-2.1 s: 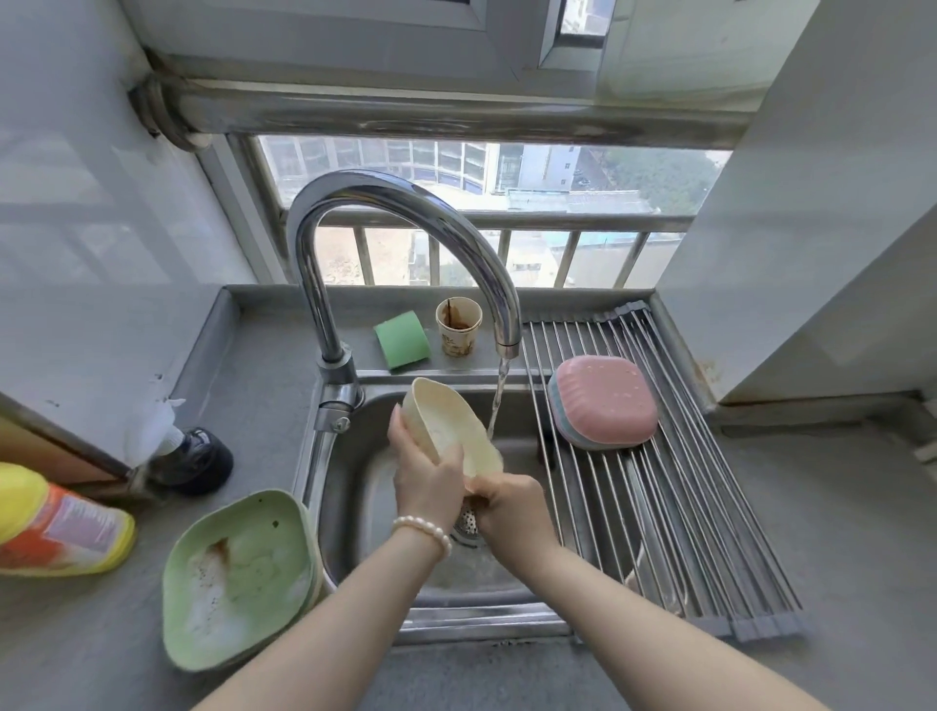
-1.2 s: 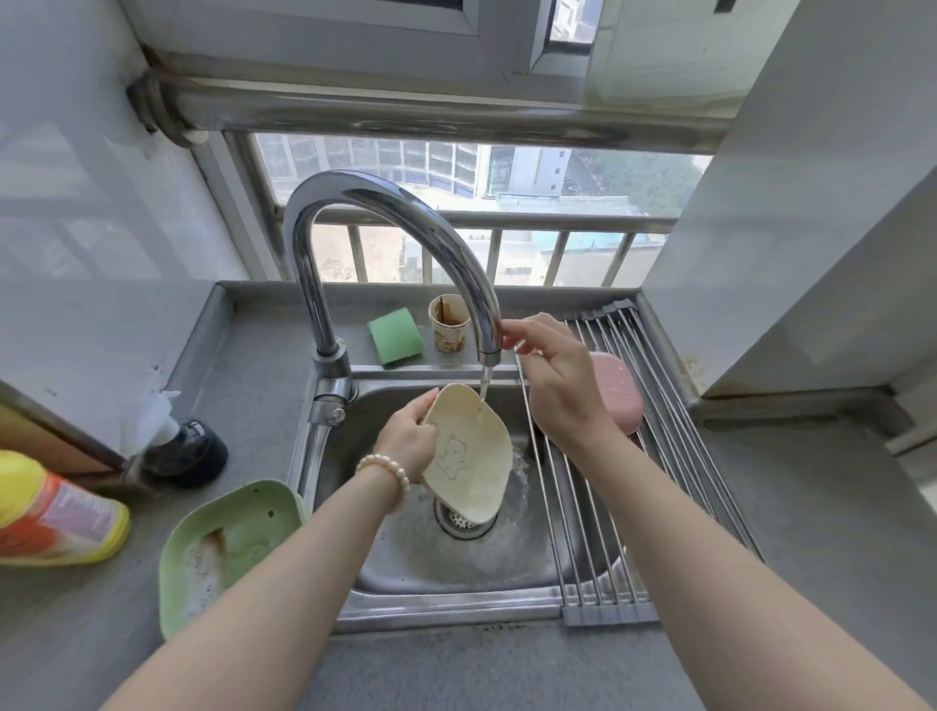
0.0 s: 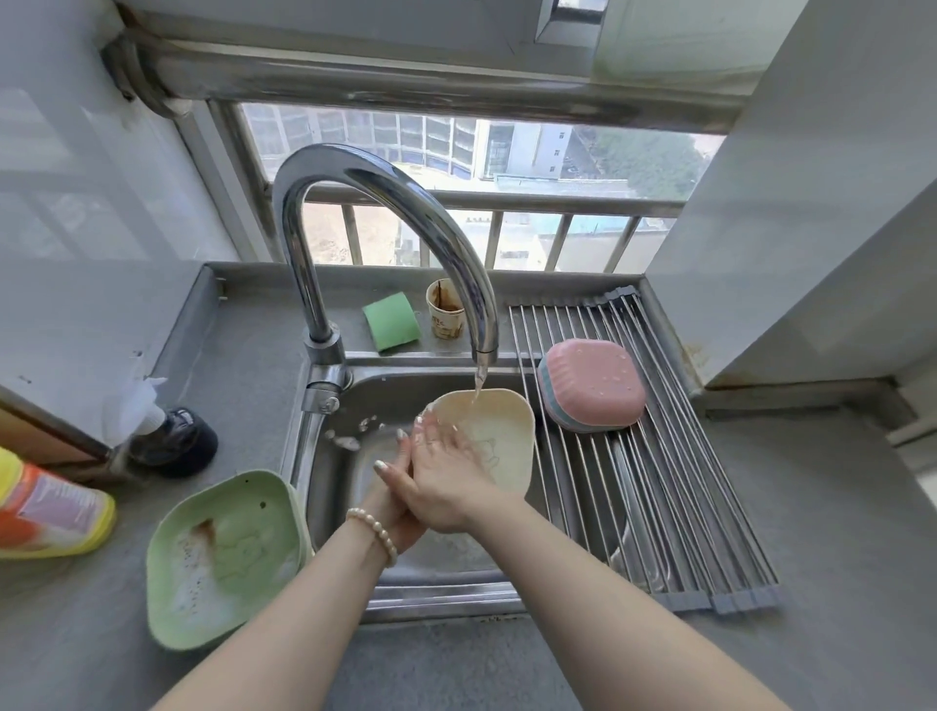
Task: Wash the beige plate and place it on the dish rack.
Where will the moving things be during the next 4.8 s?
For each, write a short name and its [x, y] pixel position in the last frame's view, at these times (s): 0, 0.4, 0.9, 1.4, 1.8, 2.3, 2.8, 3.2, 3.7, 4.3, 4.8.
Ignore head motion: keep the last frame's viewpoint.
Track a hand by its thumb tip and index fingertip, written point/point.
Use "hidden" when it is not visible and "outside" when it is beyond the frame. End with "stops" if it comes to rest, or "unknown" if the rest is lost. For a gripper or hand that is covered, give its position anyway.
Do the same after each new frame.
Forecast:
beige plate: [480, 443] [475, 445] [474, 460] [498, 439] [467, 442] [468, 454] [496, 447] [475, 449] [470, 456] [474, 439] [445, 417]
left hand: [404, 431]/[441, 421] [415, 399]/[441, 424] [436, 429]/[446, 434] [522, 421]/[478, 416] [408, 383]/[433, 407] [445, 376]/[439, 425] [516, 398]/[494, 375] [508, 404]/[492, 375] [459, 371]/[444, 413] [407, 382]/[429, 405] [384, 391]/[415, 410]
right hand: [380, 461]/[417, 417] [408, 520]/[406, 477] [484, 466]/[501, 471] [554, 384]/[533, 398] [437, 390]/[444, 374] [489, 387]/[493, 425] [535, 397]/[524, 420] [530, 408]/[515, 427] [501, 372]/[494, 400] [464, 363]/[481, 371] [463, 394]/[488, 367]

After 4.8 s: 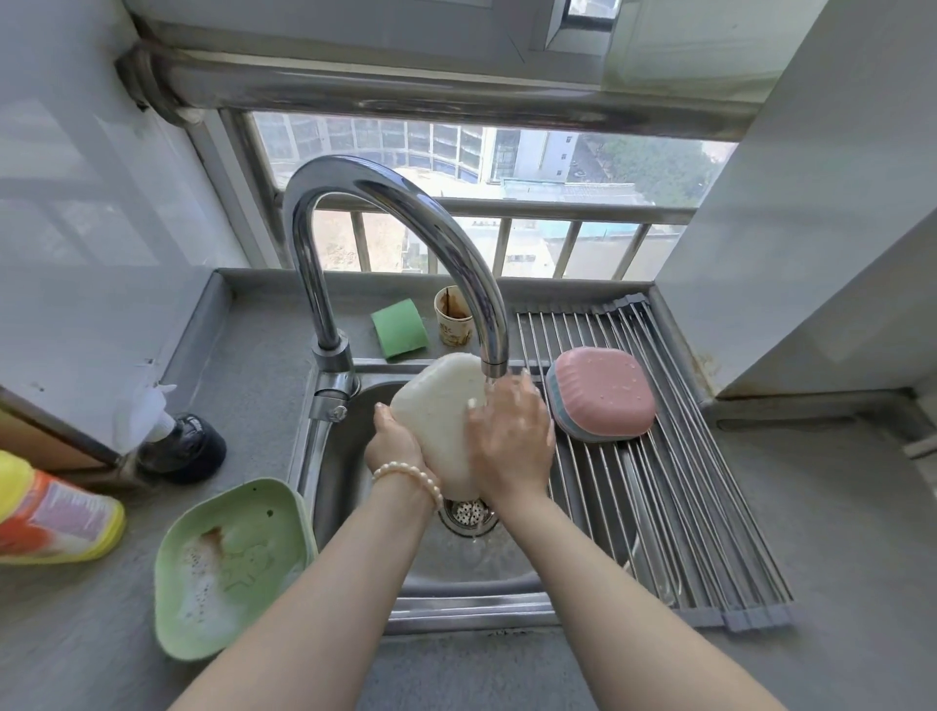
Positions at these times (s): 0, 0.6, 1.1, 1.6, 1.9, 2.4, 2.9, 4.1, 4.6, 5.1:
beige plate: [451, 425] [472, 458] [480, 469] [474, 465] [462, 441] [476, 469] [478, 480] [497, 451] [519, 482] [506, 470]
left hand: [390, 398]/[421, 417] [458, 418]/[426, 400] [471, 386]/[447, 431] [421, 405]/[420, 450] [396, 411]/[423, 442] [436, 430]/[450, 456] [456, 401]/[443, 436] [433, 398]/[440, 418] [537, 418]/[547, 385] [464, 355]/[485, 402]
right hand: [469, 403]/[494, 374] [514, 392]/[508, 435] [501, 384]/[495, 417] [478, 378]/[474, 404] [450, 399]/[486, 394] [472, 398]/[502, 417] [474, 398]/[476, 416] [522, 391]/[517, 430] [559, 430]/[538, 451] [554, 417]/[541, 451]

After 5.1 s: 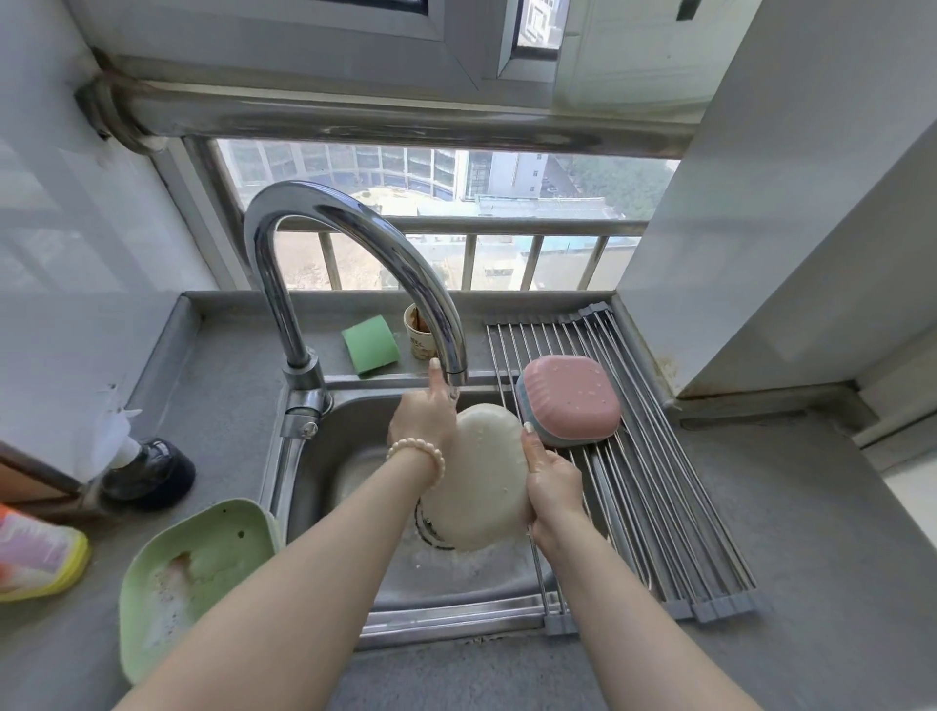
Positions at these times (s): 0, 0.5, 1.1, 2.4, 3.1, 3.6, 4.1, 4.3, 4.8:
beige plate: [476, 478] [462, 426] [467, 434] [412, 434] [398, 429] [407, 445] [397, 438] [412, 455] [441, 454]
left hand: [430, 368]/[452, 412] [418, 395]/[462, 420] [409, 418]/[457, 413] [421, 455]/[398, 428] [427, 445]/[412, 441] [389, 463]/[394, 460] [372, 437]/[341, 404] [381, 444]/[374, 422] [374, 450]/[408, 454]
right hand: [520, 424]/[510, 458] [438, 476]/[448, 482] [410, 444]/[419, 394] [417, 512]/[413, 513] [423, 503]/[416, 497] [457, 503]/[455, 490] [423, 468]/[430, 482] [407, 474]/[432, 437] [398, 510]/[375, 466]

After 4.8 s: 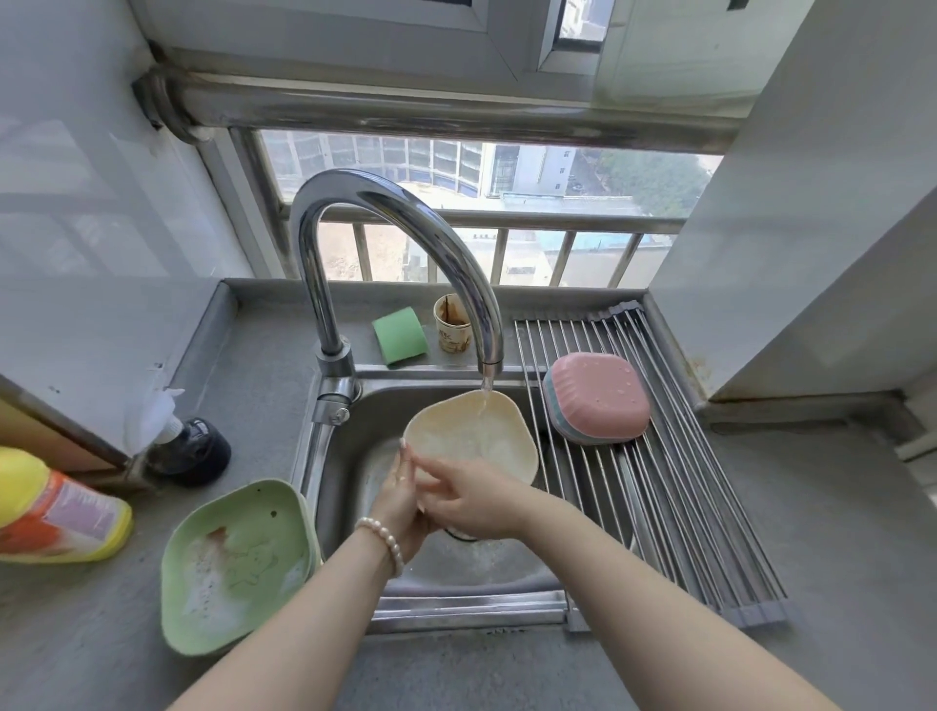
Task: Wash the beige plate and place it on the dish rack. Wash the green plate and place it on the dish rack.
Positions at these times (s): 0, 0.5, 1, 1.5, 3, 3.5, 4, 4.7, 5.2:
beige plate: [473, 444] [482, 451] [474, 446] [483, 473] [606, 388] [601, 393] stops
green plate: [237, 564] [237, 564] [237, 564] [237, 564] [237, 564] [237, 564] [232, 575] [349, 490] [367, 488]
left hand: [405, 438]/[437, 444] [436, 410]/[444, 405] [428, 468]/[430, 450] [421, 460]/[427, 472] [567, 423]/[562, 439] [369, 509]/[387, 507] [231, 493]/[259, 484] [302, 456]/[324, 469] [311, 462]/[335, 472]
right hand: [427, 497]/[405, 454] [521, 448]/[530, 430] [522, 444]/[528, 395] [512, 498]/[527, 469] [625, 408]/[630, 390] [398, 509]/[403, 520] [311, 553]/[319, 570] [313, 566]/[341, 515] [334, 561]/[340, 506]

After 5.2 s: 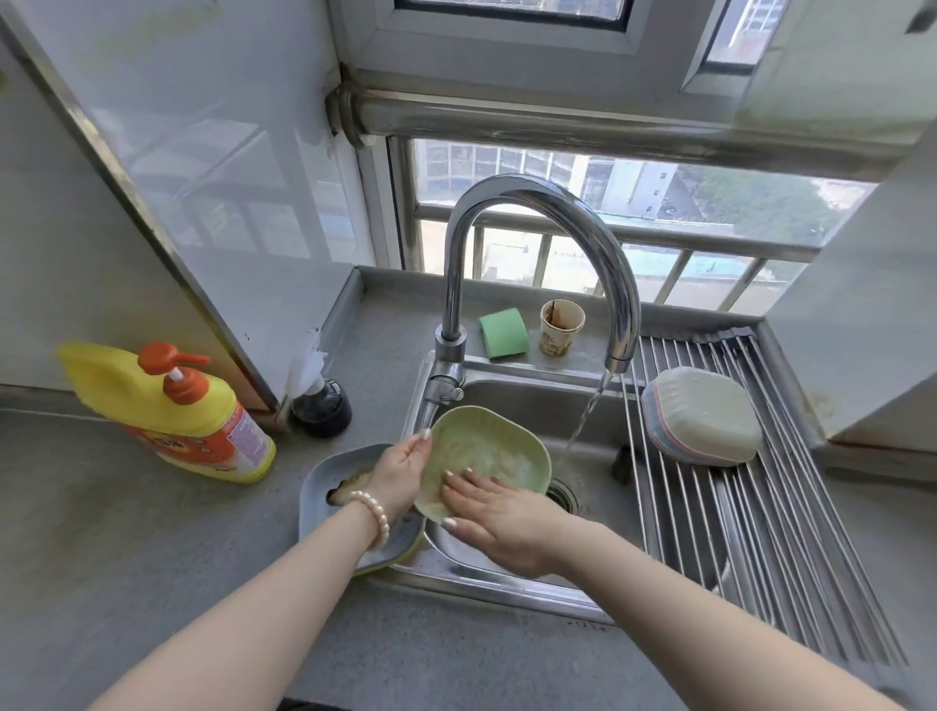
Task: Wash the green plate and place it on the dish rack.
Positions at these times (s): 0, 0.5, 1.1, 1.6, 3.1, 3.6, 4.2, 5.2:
green plate: [482, 460] [491, 465] [466, 461] [485, 457] [473, 466] [476, 479] [479, 465] [495, 473]
left hand: [430, 430]/[449, 443] [436, 441]/[456, 444] [413, 417]/[427, 419] [421, 432]/[437, 437] [420, 467]/[435, 464] [422, 448]/[441, 472] [432, 453]/[438, 446] [455, 469]/[443, 434]
right hand: [448, 518]/[449, 474] [458, 496]/[473, 459] [502, 534]/[500, 488] [429, 503]/[452, 442] [508, 548]/[486, 549] [535, 500]/[530, 521] [528, 549]/[494, 554] [503, 498]/[525, 502]

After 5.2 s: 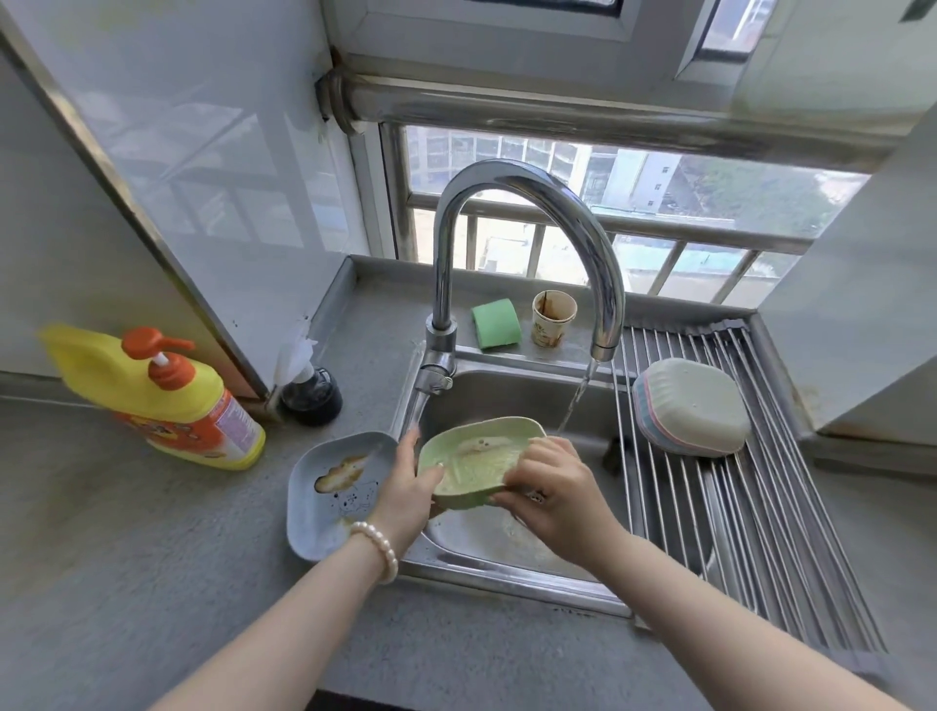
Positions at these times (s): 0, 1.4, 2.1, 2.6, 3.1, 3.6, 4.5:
green plate: [480, 460] [473, 446] [459, 451] [461, 428] [477, 490] [534, 488] [560, 448]
left hand: [442, 456]/[431, 422] [398, 435]/[435, 430] [404, 397]/[417, 429] [394, 389]/[429, 401] [422, 392]/[434, 439] [587, 519]/[583, 467] [505, 386]/[514, 404]
right hand: [487, 484]/[509, 488] [410, 495]/[404, 442] [513, 382]/[493, 412] [416, 452]/[404, 410] [497, 413]/[509, 444] [587, 475]/[558, 479] [528, 395]/[528, 393]

